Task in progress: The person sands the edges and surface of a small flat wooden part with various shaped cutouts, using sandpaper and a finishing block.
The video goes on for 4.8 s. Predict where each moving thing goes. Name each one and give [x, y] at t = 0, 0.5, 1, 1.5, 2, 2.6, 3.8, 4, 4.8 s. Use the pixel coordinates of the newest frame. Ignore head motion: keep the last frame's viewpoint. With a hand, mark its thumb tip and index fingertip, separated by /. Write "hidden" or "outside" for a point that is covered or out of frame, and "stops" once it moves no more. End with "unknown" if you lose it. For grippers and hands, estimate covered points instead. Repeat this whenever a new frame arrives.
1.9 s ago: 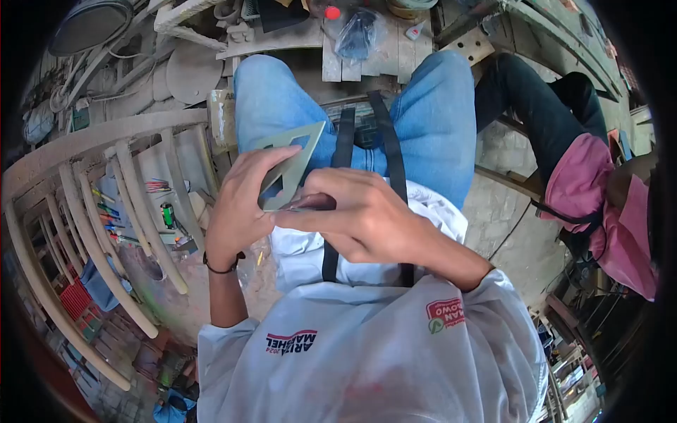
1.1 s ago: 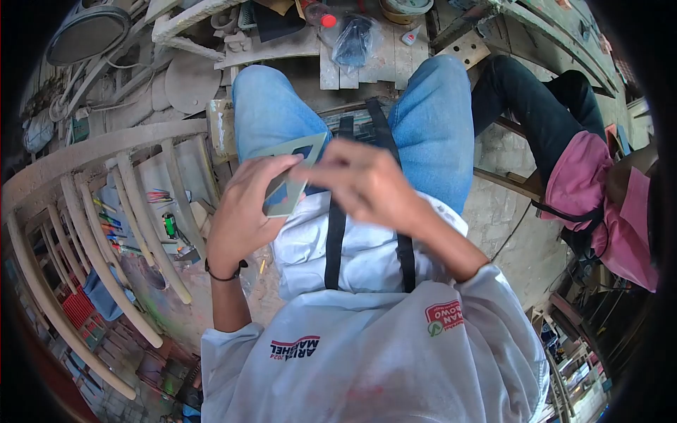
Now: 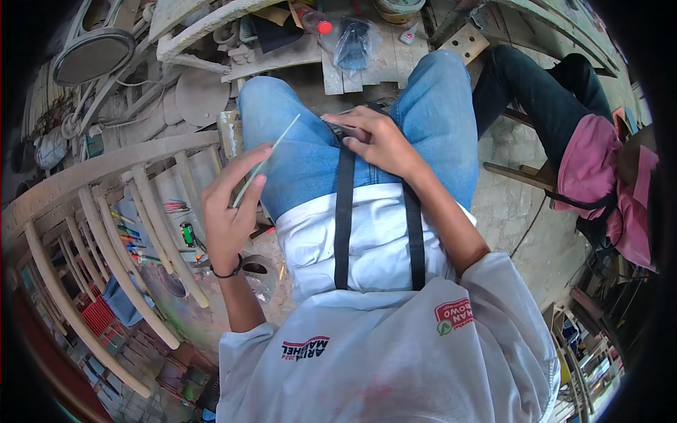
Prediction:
flat gray-green wooden panel with cutouts: [264, 164] [244, 177] [237, 178] [243, 177] [246, 175] [249, 165] [248, 159] [242, 163] [239, 153]
folded reddish-brown sandpaper: [343, 127] [300, 136] [262, 124] [246, 152] [249, 151] [267, 129] [291, 128] [273, 143] [273, 138]
left hand: [261, 174]/[263, 150] [228, 177]/[235, 154] [223, 166]/[238, 150] [236, 165]/[243, 148] [238, 159]/[248, 152] [249, 156]/[256, 145] [251, 159]/[252, 143] [252, 158]/[253, 143] [254, 144]/[254, 137]
right hand: [351, 144]/[328, 118] [315, 149]/[282, 124] [282, 131]/[243, 113] [269, 157]/[225, 146] [270, 162]/[224, 148] [282, 142]/[242, 126] [302, 134]/[279, 124] [292, 147]/[266, 138] [288, 136]/[262, 129]

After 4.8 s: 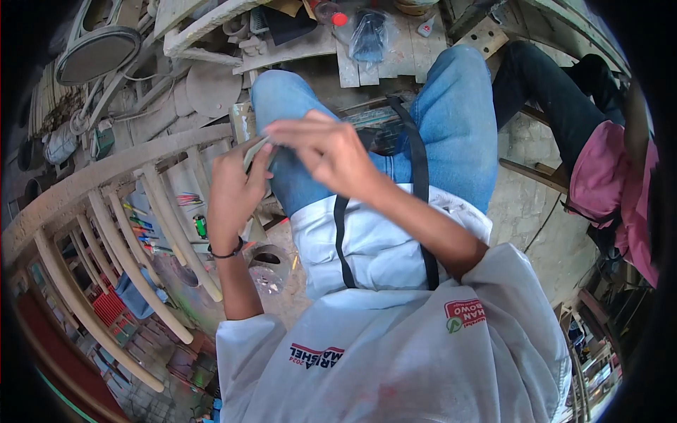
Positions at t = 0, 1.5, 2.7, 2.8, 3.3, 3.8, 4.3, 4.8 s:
flat gray-green wooden panel with cutouts: [253, 154] [256, 149] [291, 136] [301, 133] [318, 137] [295, 152] [273, 151] [274, 129]
folded reddish-brown sandpaper: [288, 140] [289, 137] [375, 379] [372, 386] [332, 268] [376, 132] [309, 129] [305, 122]
left hand: [269, 146]/[269, 137] [269, 145]/[268, 145] [297, 132]/[301, 132] [308, 131]/[313, 131] [324, 141]/[334, 128] [307, 148]/[316, 137] [288, 147]/[287, 137] [281, 131]/[283, 123]
right hand: [304, 137]/[277, 130] [300, 140]/[275, 127] [415, 422]/[358, 375] outside/[349, 421] [358, 289]/[325, 285] [371, 140]/[350, 113] [325, 153]/[290, 123] [316, 145]/[284, 119]

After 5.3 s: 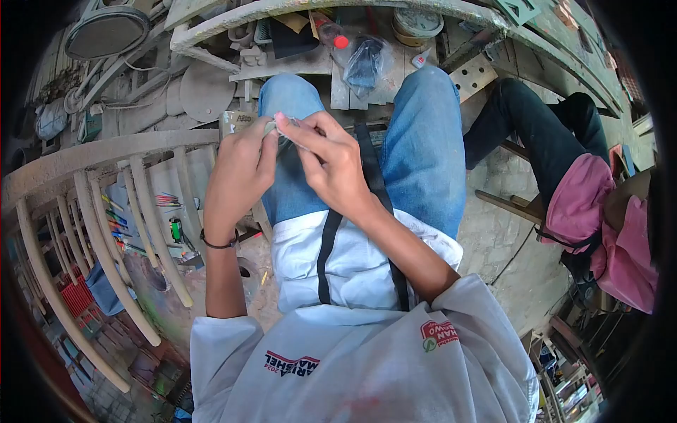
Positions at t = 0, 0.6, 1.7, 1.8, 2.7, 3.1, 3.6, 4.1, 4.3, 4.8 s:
flat gray-green wooden panel with cutouts: [270, 129] [267, 126] [270, 140] [272, 139] [274, 144] [261, 155] [263, 152] [258, 157] [259, 155] [272, 150]
folded reddish-brown sandpaper: [298, 127] [295, 127] [304, 117] [309, 125] [323, 133] [295, 146] [298, 140] [288, 144] [290, 142] [313, 140]
left hand: [273, 136]/[274, 129] [271, 131]/[269, 128] [269, 131]/[267, 131] [270, 131]/[268, 130] [271, 141]/[264, 146] [273, 152]/[270, 145] [274, 146]/[273, 140] [274, 154]/[272, 145] [273, 147]/[271, 138] [275, 150]/[271, 148]
right hand: [301, 148]/[277, 118] [303, 145]/[278, 120] [309, 132]/[285, 106] [316, 139]/[294, 119] [329, 138]/[302, 124] [307, 156]/[272, 137] [308, 154]/[276, 134] [306, 164]/[272, 143] [310, 157]/[277, 135] [322, 145]/[292, 127]

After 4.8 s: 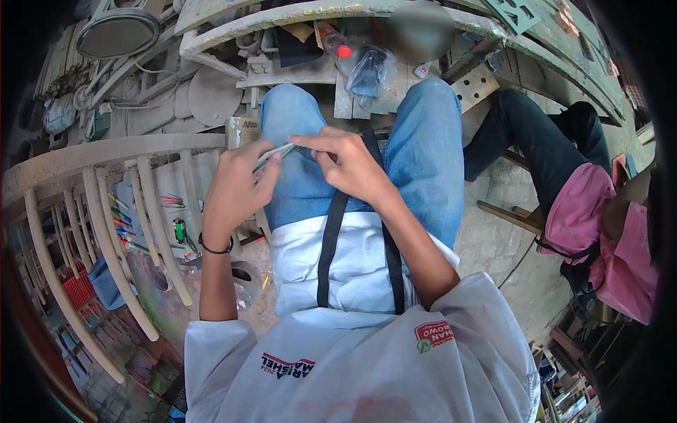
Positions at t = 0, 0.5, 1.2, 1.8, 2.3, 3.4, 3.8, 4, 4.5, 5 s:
flat gray-green wooden panel with cutouts: [272, 157] [272, 158] [268, 167] [271, 159] [269, 156] [266, 153] [261, 148] [273, 151] [271, 156] [284, 166]
folded reddish-brown sandpaper: [312, 148] [314, 152] [307, 162] [314, 149] [315, 147] [306, 142] [291, 144] [312, 136] [329, 136] [331, 139]
left hand: [275, 157]/[271, 155] [280, 157]/[274, 152] [285, 163]/[279, 154] [281, 157]/[273, 154] [276, 154]/[278, 143] [263, 147]/[260, 141] [270, 149]/[269, 142] [267, 143]/[266, 137] [266, 144]/[259, 154] [264, 173]/[267, 163]
right hand: [321, 153]/[292, 136] [315, 157]/[287, 139] [308, 167]/[281, 153] [310, 156]/[287, 140] [313, 153]/[295, 140] [306, 153]/[286, 127] [303, 159]/[278, 128] [312, 152]/[290, 125] [334, 143]/[316, 125] [319, 146]/[307, 114]

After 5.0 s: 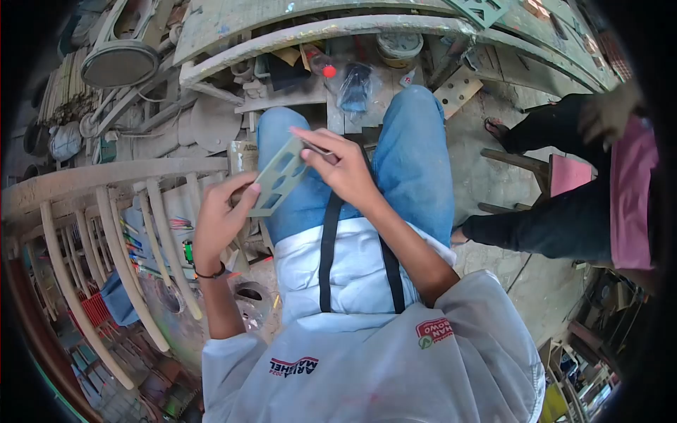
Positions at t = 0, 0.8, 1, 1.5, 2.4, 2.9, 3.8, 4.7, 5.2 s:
flat gray-green wooden panel with cutouts: [277, 178] [276, 157] [276, 156] [279, 151] [274, 163] [274, 163] [271, 162] [264, 168] [263, 183]
folded reddish-brown sandpaper: [316, 150] [303, 151] [302, 150] [303, 147] [284, 154] [284, 155] [308, 144] [301, 148] [317, 149]
left hand: [259, 185]/[262, 176] [274, 148]/[278, 145] [270, 146]/[275, 147] [274, 148]/[274, 159] [267, 149]/[271, 152] [267, 151]/[271, 151] [263, 152]/[271, 155] [256, 153]/[267, 157] [263, 186]/[264, 165]
right hand: [306, 157]/[293, 130] [304, 159]/[282, 137] [302, 156]/[281, 134] [304, 154]/[285, 134] [291, 158]/[269, 140] [293, 161]/[270, 141] [309, 151]/[292, 134] [308, 155]/[289, 142] [323, 156]/[302, 142]

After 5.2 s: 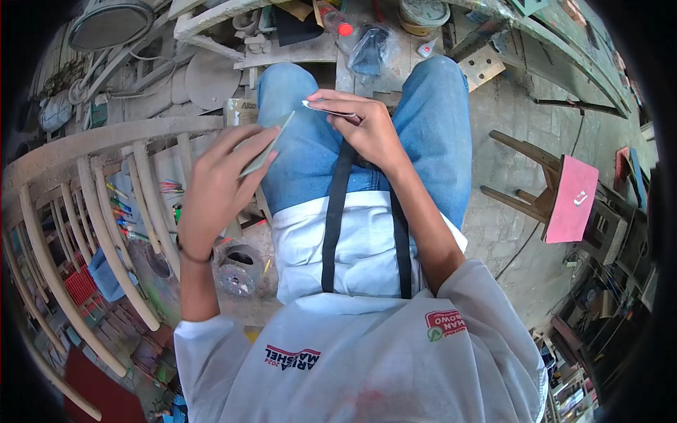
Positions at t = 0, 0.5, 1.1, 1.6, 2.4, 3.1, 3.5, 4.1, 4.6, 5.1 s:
flat gray-green wooden panel with cutouts: [268, 148] [271, 140] [274, 134] [280, 134] [285, 138] [277, 128] [274, 123] [275, 122] [265, 119] [265, 118]
folded reddish-brown sandpaper: [331, 111] [312, 126] [311, 127] [313, 126] [318, 125] [328, 111] [333, 106] [314, 104] [308, 139] [298, 368]
left hand: [267, 152]/[270, 127] [275, 144]/[274, 130] [280, 135]/[278, 106] [282, 138]/[283, 107] [283, 150]/[287, 113] [283, 131]/[290, 114] [273, 105]/[284, 92] [277, 102]/[283, 101] [269, 97]/[274, 106] [280, 98]/[280, 109]
right hand: [337, 120]/[315, 102] [320, 128]/[295, 117] [319, 134]/[292, 120] [319, 134]/[290, 119] [326, 128]/[299, 117] [332, 120]/[314, 102] [334, 118]/[322, 87] [320, 117]/[305, 82] [320, 152]/[319, 127] [318, 360]/[297, 322]

